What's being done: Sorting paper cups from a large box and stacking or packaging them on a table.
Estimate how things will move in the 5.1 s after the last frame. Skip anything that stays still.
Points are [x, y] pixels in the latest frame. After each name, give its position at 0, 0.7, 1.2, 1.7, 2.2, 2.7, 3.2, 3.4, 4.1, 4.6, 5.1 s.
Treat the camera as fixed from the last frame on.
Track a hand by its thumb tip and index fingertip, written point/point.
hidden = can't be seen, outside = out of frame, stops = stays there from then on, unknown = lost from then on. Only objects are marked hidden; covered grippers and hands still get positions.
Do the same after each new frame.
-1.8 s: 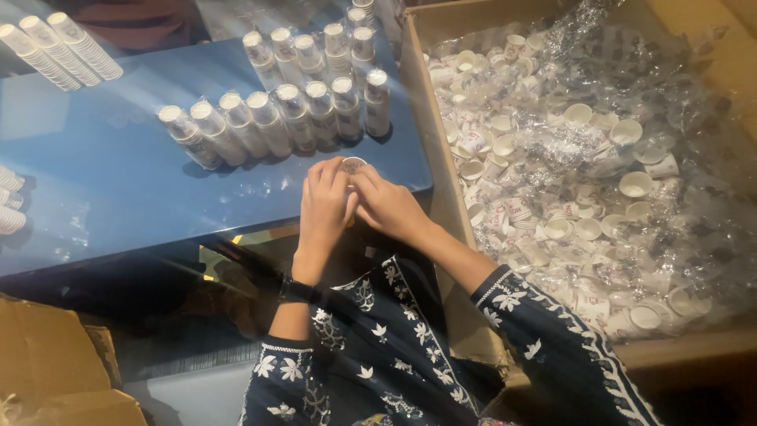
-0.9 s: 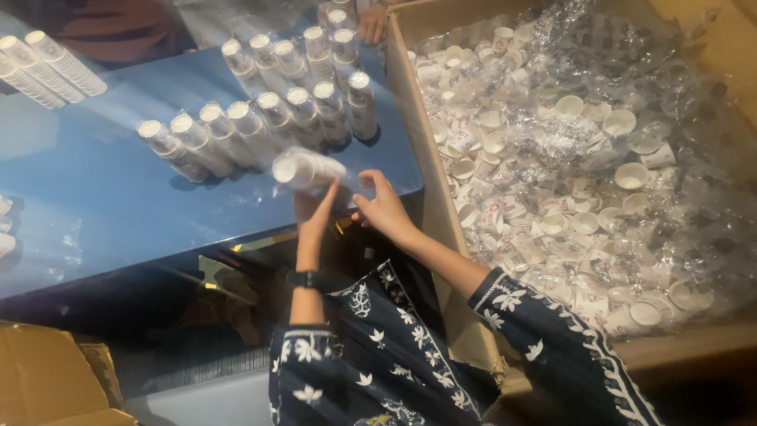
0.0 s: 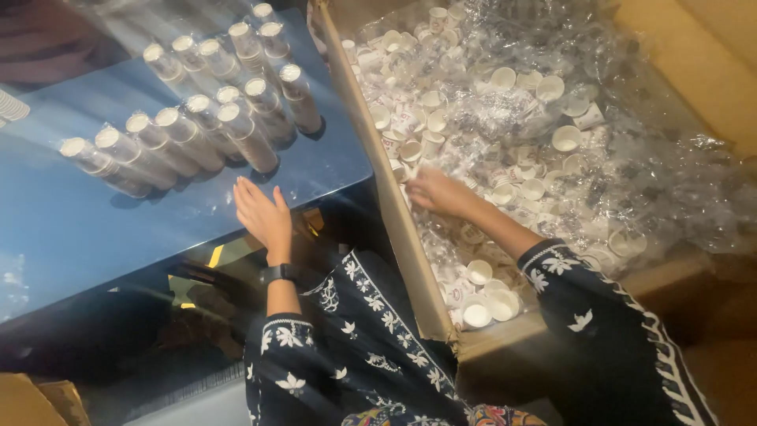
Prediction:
stack of nested white paper cups: hidden hidden [504, 145] [496, 146] [479, 138] [507, 137] [485, 131] [483, 125] [488, 134] [511, 144] [501, 138]
left hand: [278, 188]/[244, 178] [512, 121]/[505, 98] [515, 164]/[488, 100] [501, 163]/[496, 119] [486, 150]/[482, 129] [506, 155]/[492, 134] [482, 145]/[477, 124] [479, 140]/[470, 118] [484, 147]/[479, 128] [512, 163]/[501, 141] [509, 158]/[489, 134]
right hand: [412, 191]/[407, 177] [493, 149]/[494, 132] [514, 156]/[508, 125] [499, 158]/[495, 132] [495, 221]/[494, 212] [530, 109]/[511, 119] [508, 158]/[501, 149] [515, 185]/[507, 179] [530, 185]/[528, 180] [518, 129]/[541, 132] [518, 115]/[516, 111]

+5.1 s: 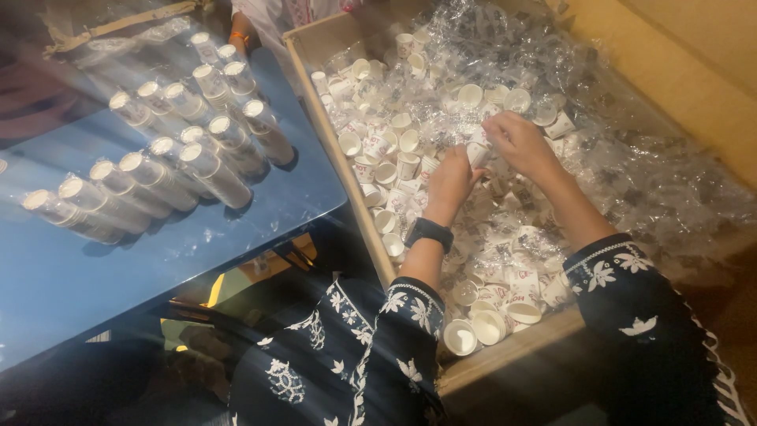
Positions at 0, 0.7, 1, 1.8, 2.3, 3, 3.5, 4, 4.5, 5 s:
white paper cup with red print: hidden hidden [511, 167] [503, 157] [489, 147] hidden hidden hidden hidden hidden
right hand: [488, 130]/[486, 126] [497, 133]/[499, 138] [517, 178]/[499, 154] [496, 172]/[498, 145] [493, 149]/[480, 121] [496, 207]/[491, 203] [495, 211]/[486, 199] [503, 214]/[499, 201] [491, 196]/[486, 183] [481, 213]/[479, 200]

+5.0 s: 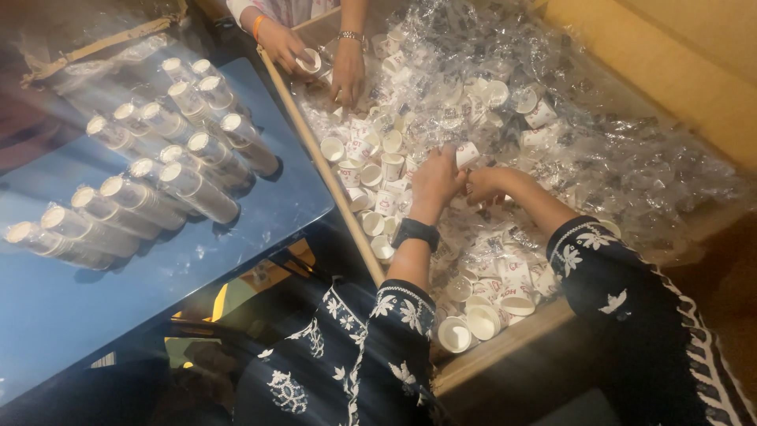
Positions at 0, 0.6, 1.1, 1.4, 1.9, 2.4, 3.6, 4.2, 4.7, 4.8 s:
white paper cup with red print: hidden [483, 192] [482, 185] [489, 149] [477, 130] [471, 138] [481, 150] [482, 124] [484, 132] [485, 123]
left hand: [464, 173]/[453, 151] [459, 165]/[449, 139] [459, 164]/[448, 139] [458, 165]/[448, 138] [467, 174]/[453, 140] [474, 175]/[448, 121] [453, 167]/[448, 139] stops
right hand: [470, 209]/[468, 196] [477, 193]/[474, 182] [483, 185]/[467, 166] [491, 154]/[479, 145] [486, 131]/[474, 114] [481, 138]/[469, 124] [483, 137]/[484, 130] [498, 105]/[497, 100] [493, 128]/[491, 112] [500, 125]/[498, 104]

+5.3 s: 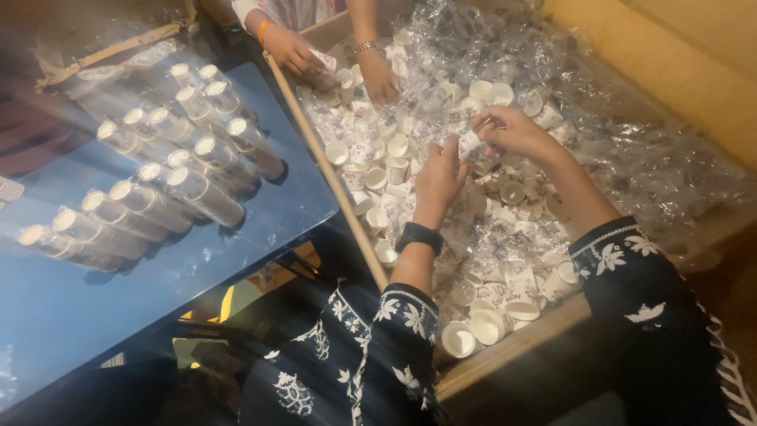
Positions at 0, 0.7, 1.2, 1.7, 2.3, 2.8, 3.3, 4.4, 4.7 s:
stack of nested white paper cups: [468, 146] [465, 143] [468, 161] [458, 146] [464, 148] [468, 145] [457, 140] [458, 161] [465, 163]
left hand: [466, 166]/[454, 135] [464, 164]/[452, 136] [469, 176]/[460, 145] [459, 167]/[445, 138] [462, 168]/[452, 139] [466, 164]/[452, 136] [463, 160]/[434, 127] [479, 179]/[453, 135] [484, 187]/[458, 137]
right hand: [481, 136]/[473, 129] [537, 180]/[527, 169] [478, 168]/[467, 145] [501, 144]/[493, 141] [496, 185]/[499, 180] [483, 155]/[473, 153] [484, 141]/[482, 138] [458, 167]/[452, 159] [451, 169]/[447, 162]

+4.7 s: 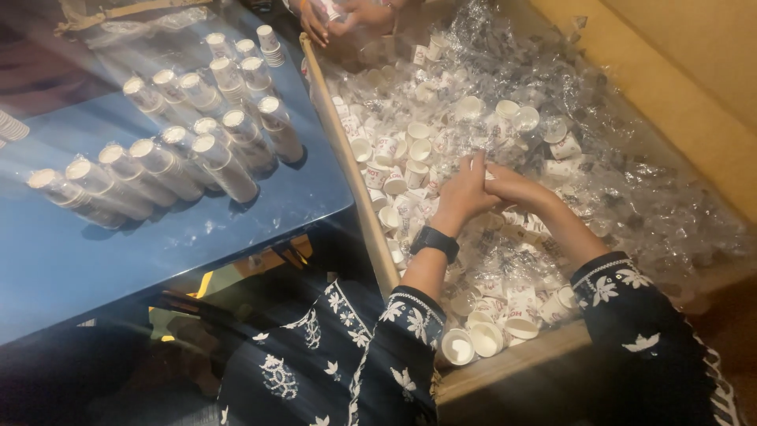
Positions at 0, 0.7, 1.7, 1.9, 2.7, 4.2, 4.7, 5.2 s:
stack of nested white paper cups: [486, 176] [489, 163] [481, 179] [486, 168] [488, 155] [502, 144] [494, 157] [481, 182]
white paper cup with red print: hidden hidden hidden hidden hidden [449, 150] [483, 140] [465, 153]
left hand: [502, 203]/[482, 150] [453, 196]/[441, 185] [479, 190]/[471, 165] [478, 184]/[470, 148] [493, 180]/[473, 159] [458, 159]/[435, 130] [492, 166]/[487, 123] [475, 153]/[467, 132]
right hand: [472, 181]/[467, 173] [477, 175]/[486, 163] [475, 191]/[475, 168] [498, 142]/[499, 137] [472, 165]/[490, 137] [495, 165]/[500, 121] [488, 176]/[479, 141] [473, 210]/[468, 156]

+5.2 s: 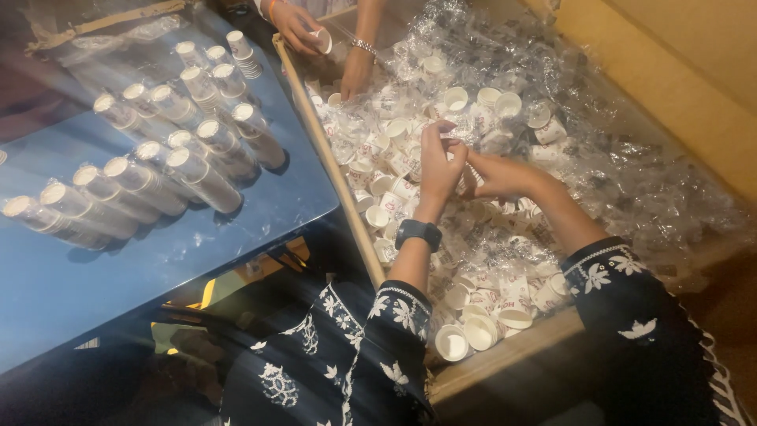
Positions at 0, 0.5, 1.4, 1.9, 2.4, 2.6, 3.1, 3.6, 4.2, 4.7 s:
stack of nested white paper cups: [468, 173] [466, 166] [472, 148] [468, 148] [468, 149] [474, 134] [464, 145] [390, 128] [402, 130] [405, 128]
left hand: [460, 144]/[451, 123] [453, 130]/[447, 122] outside [381, 389]/[395, 375] unknown
right hand: [461, 202]/[454, 147] [456, 192]/[452, 142] [460, 171]/[467, 130] [458, 171]/[465, 130] [457, 171]/[464, 131] [457, 154]/[472, 119] [479, 130]/[471, 144] [445, 191]/[440, 194] [474, 186]/[475, 169] [451, 230]/[454, 219]

